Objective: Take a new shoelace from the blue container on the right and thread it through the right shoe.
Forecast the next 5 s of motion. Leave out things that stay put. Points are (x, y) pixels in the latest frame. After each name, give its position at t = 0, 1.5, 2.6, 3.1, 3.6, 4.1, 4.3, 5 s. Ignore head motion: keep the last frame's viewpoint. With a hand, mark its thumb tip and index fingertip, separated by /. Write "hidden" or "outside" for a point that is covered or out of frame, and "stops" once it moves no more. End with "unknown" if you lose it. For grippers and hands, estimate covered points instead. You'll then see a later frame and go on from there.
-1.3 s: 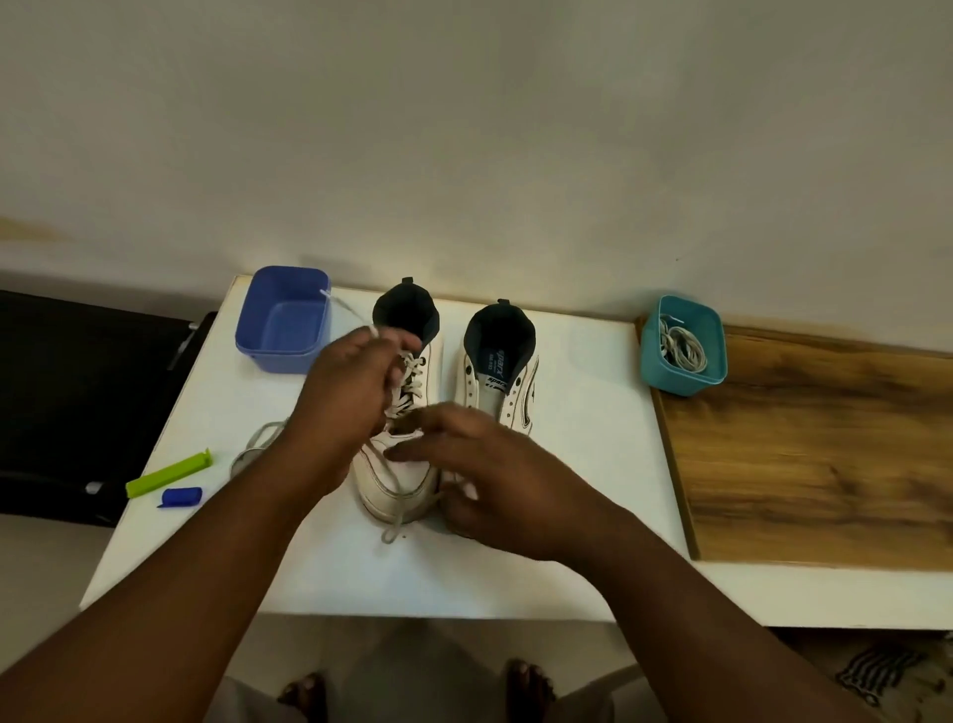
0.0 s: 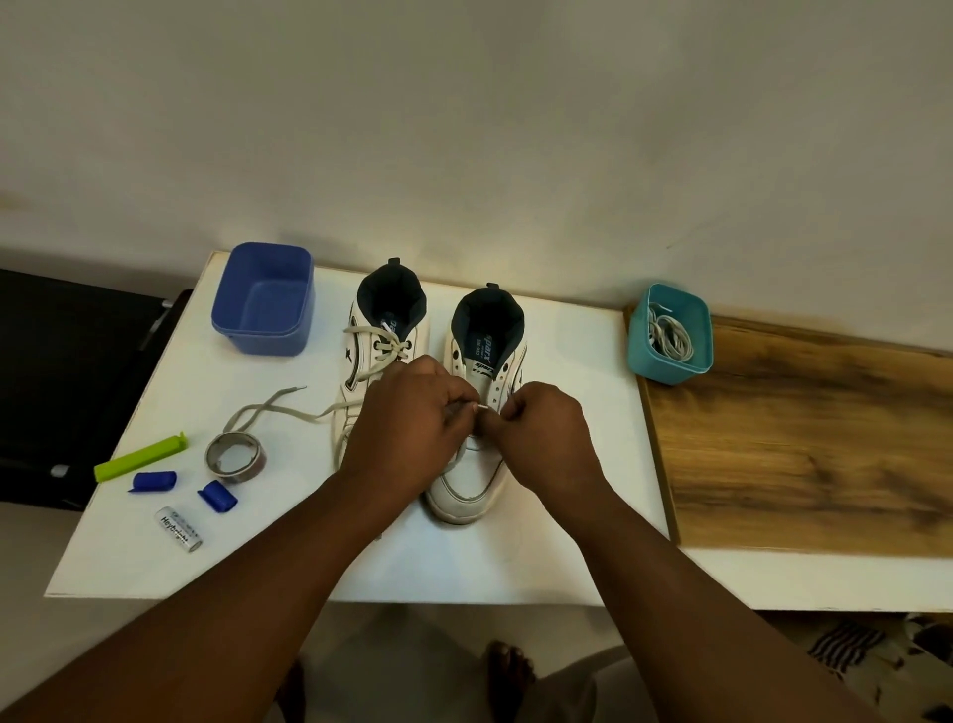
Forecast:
off-white flat shoelace: (340, 422) (353, 441) (503, 424) (486, 436) (504, 429) (504, 450) stops
left hand: (472, 402)/(477, 396) (475, 420)/(482, 415) (483, 424)/(474, 385) (467, 396)/(464, 378) (438, 307)/(486, 281) (434, 205)/(540, 85) (519, 33)/(566, 35) outside
right hand: (484, 411)/(508, 431) (507, 426)/(505, 439) (636, 300)/(641, 257) (521, 365)/(515, 362) (676, 237)/(705, 190) (696, 134)/(682, 116) (697, 65)/(682, 34) outside

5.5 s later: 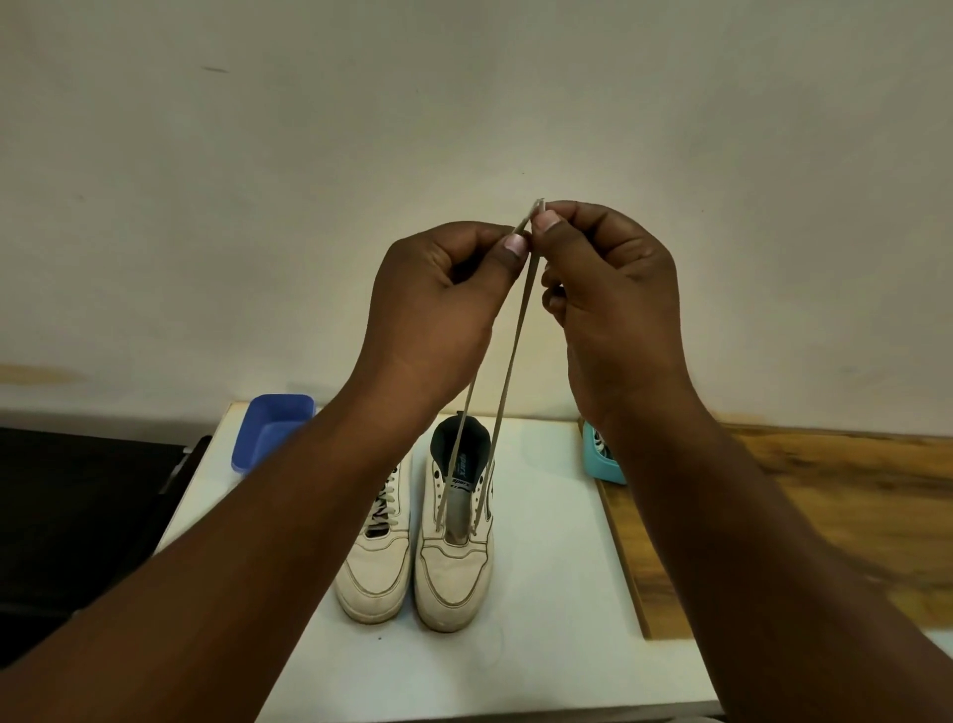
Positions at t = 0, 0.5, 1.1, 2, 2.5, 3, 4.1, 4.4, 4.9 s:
off-white flat shoelace: (457, 541) (457, 544) (454, 546) (471, 546) (475, 518) (452, 543) (455, 541) (479, 535) (418, 532)
left hand: (514, 235)/(531, 240) (372, 418)/(385, 419) (448, 504)/(450, 497) (462, 517)/(457, 504) (434, 493)/(430, 492) (411, 519)/(438, 486) (412, 501)/(439, 466) (435, 495)/(455, 469) (404, 443)/(441, 451)
right hand: (545, 230)/(531, 222) (560, 480)/(553, 490) (473, 521)/(478, 530) (488, 515)/(483, 524) (583, 439)/(582, 435) (476, 522)/(475, 516) (471, 542)/(478, 535) (539, 535)/(547, 538) (443, 554)/(428, 549)

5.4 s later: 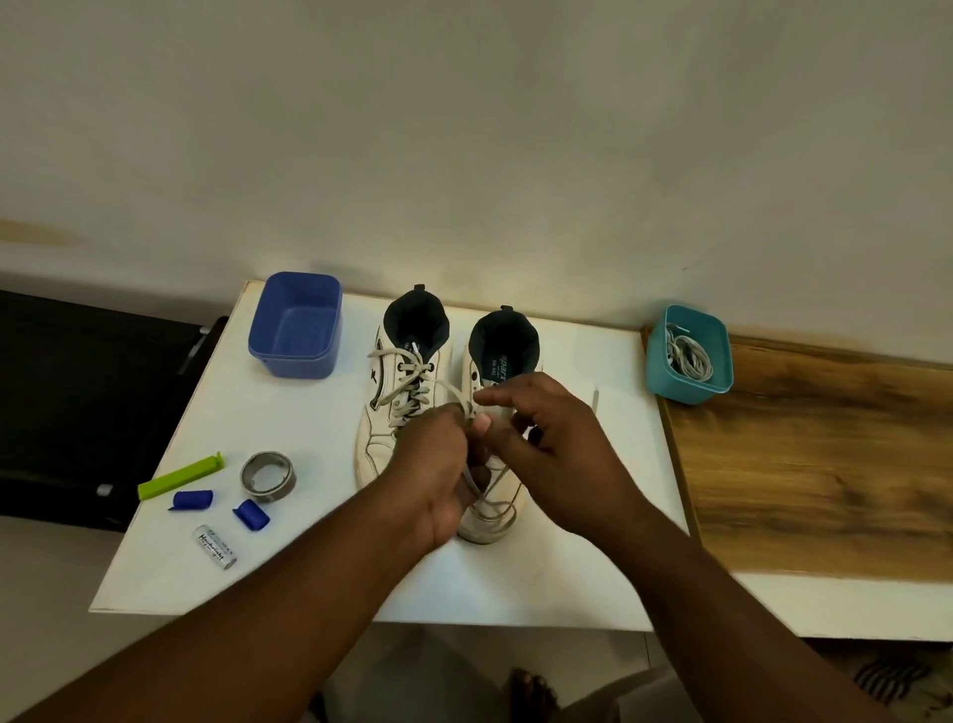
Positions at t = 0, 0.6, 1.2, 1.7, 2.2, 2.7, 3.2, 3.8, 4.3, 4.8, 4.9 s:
off-white flat shoelace: (482, 484) (501, 457) (491, 463) (482, 463) (478, 467) (477, 469) (488, 449) (478, 431) (485, 441) (501, 443) (505, 443)
left hand: (472, 426)/(494, 418) (485, 424)/(487, 424) (487, 407)/(464, 424) (471, 410)/(470, 432) (470, 408)/(472, 431) (470, 425)/(477, 423) (421, 356)/(439, 364) (373, 354)/(362, 329) (453, 407)/(437, 398) (477, 421)/(473, 395) (480, 414)/(483, 399)
right hand: (486, 416)/(475, 398) (527, 377)/(516, 382) (511, 421)/(501, 405) (495, 420)/(488, 422) (494, 421)/(486, 421) (490, 424)/(480, 424) (514, 420)/(495, 414) (502, 425)/(497, 416) (501, 440)/(501, 421) (536, 429)/(555, 415) (545, 413)/(534, 413)

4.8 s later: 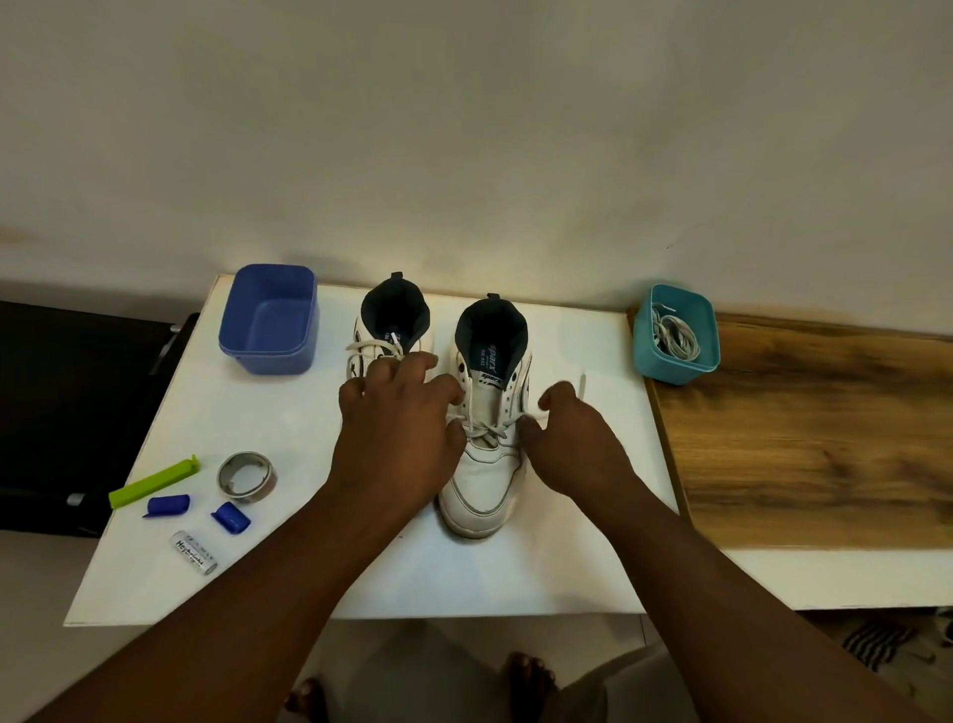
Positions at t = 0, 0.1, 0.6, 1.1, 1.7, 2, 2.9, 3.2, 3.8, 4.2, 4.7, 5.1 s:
off-white flat shoelace: (487, 432) (492, 432) (482, 430) (496, 426) (499, 443) (489, 448) (465, 438) (466, 436) (460, 419) (472, 437) stops
left hand: (461, 411)/(456, 385) (463, 404)/(467, 388) (463, 356)/(484, 385) (508, 414)/(478, 402) (501, 448)/(472, 443) (471, 378)/(453, 391) (456, 396)/(456, 418) (463, 408)/(467, 411) (278, 296)/(285, 306) (460, 404)/(463, 392) (436, 385)/(436, 360) (429, 401)/(433, 373)
right hand: (522, 417)/(542, 401) (531, 400)/(520, 400) (491, 387)/(474, 393) (513, 353)/(494, 356) (558, 347)/(543, 346) (510, 374)/(498, 381) (476, 408)/(474, 419) (477, 411)/(468, 415) (475, 429)/(472, 387) (497, 411)/(478, 377) (512, 413)/(486, 373) (512, 409)/(488, 370)

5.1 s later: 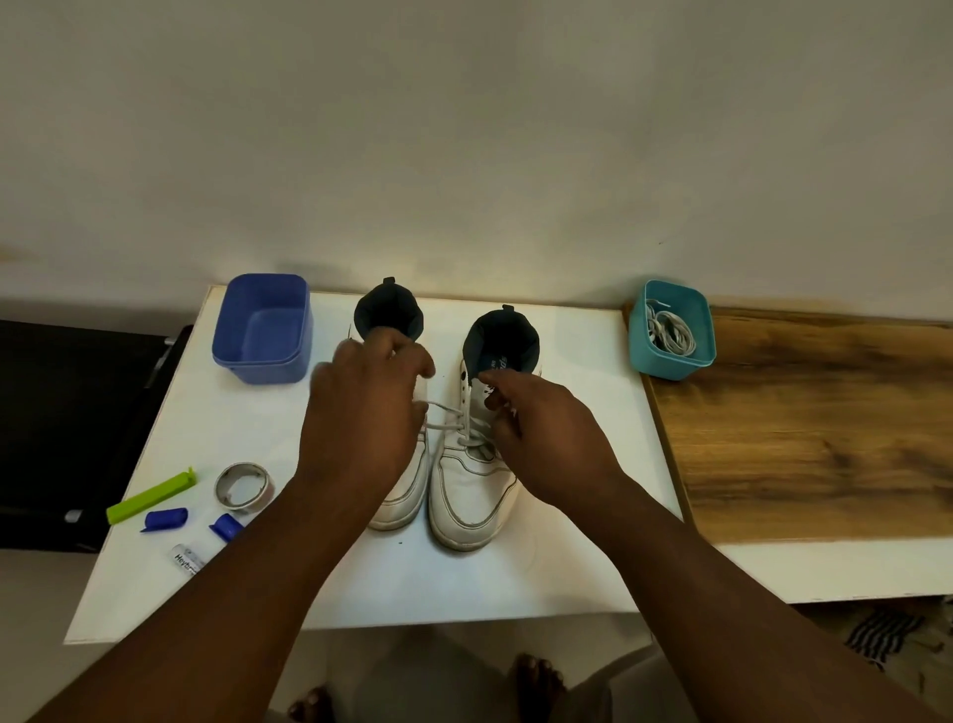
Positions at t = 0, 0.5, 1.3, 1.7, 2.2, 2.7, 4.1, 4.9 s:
off-white flat shoelace: (469, 434) (475, 436) (441, 395) (463, 415) (451, 432) (451, 424) (483, 430) (486, 443)
left hand: (424, 405)/(427, 377) (446, 419)/(425, 415) (397, 324)/(452, 303) (436, 349)/(487, 333) (427, 352)/(465, 336) (437, 359)/(469, 358) (475, 396)/(480, 392) (476, 418)/(478, 412)
right hand: (508, 411)/(483, 372) (513, 400)/(488, 369) (431, 408)/(472, 353) (464, 380)/(478, 374) (451, 385)/(466, 361) (468, 386)/(466, 391) (488, 388)/(487, 385) (518, 397)/(511, 421)

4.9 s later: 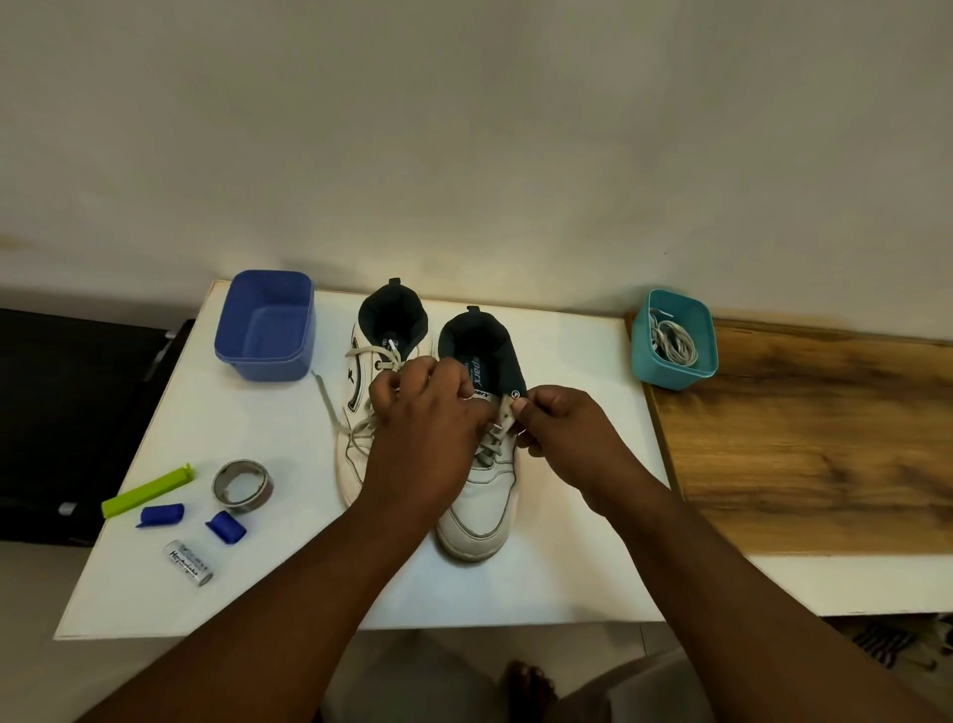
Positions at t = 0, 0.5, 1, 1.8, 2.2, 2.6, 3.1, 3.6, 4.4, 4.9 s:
off-white flat shoelace: (488, 447) (490, 448) (492, 446) (484, 441) (481, 440) (487, 442) (472, 437) (464, 433) (482, 443) (499, 443)
left hand: (479, 422)/(481, 416) (482, 421)/(473, 420) (487, 418)/(486, 397) (482, 450)/(459, 350) (446, 419)/(427, 413) (461, 371)/(474, 411) (406, 343)/(438, 339) (420, 365)/(411, 394) (466, 388)/(469, 380) (489, 412)/(491, 408)
right hand: (522, 402)/(513, 426) (513, 402)/(506, 425) (525, 419)/(519, 429) (510, 437)/(510, 414) (550, 400)/(548, 399) (488, 399)/(495, 342) (420, 429)/(445, 381) (479, 395)/(464, 393) (497, 415)/(524, 420) (514, 424)/(511, 430)

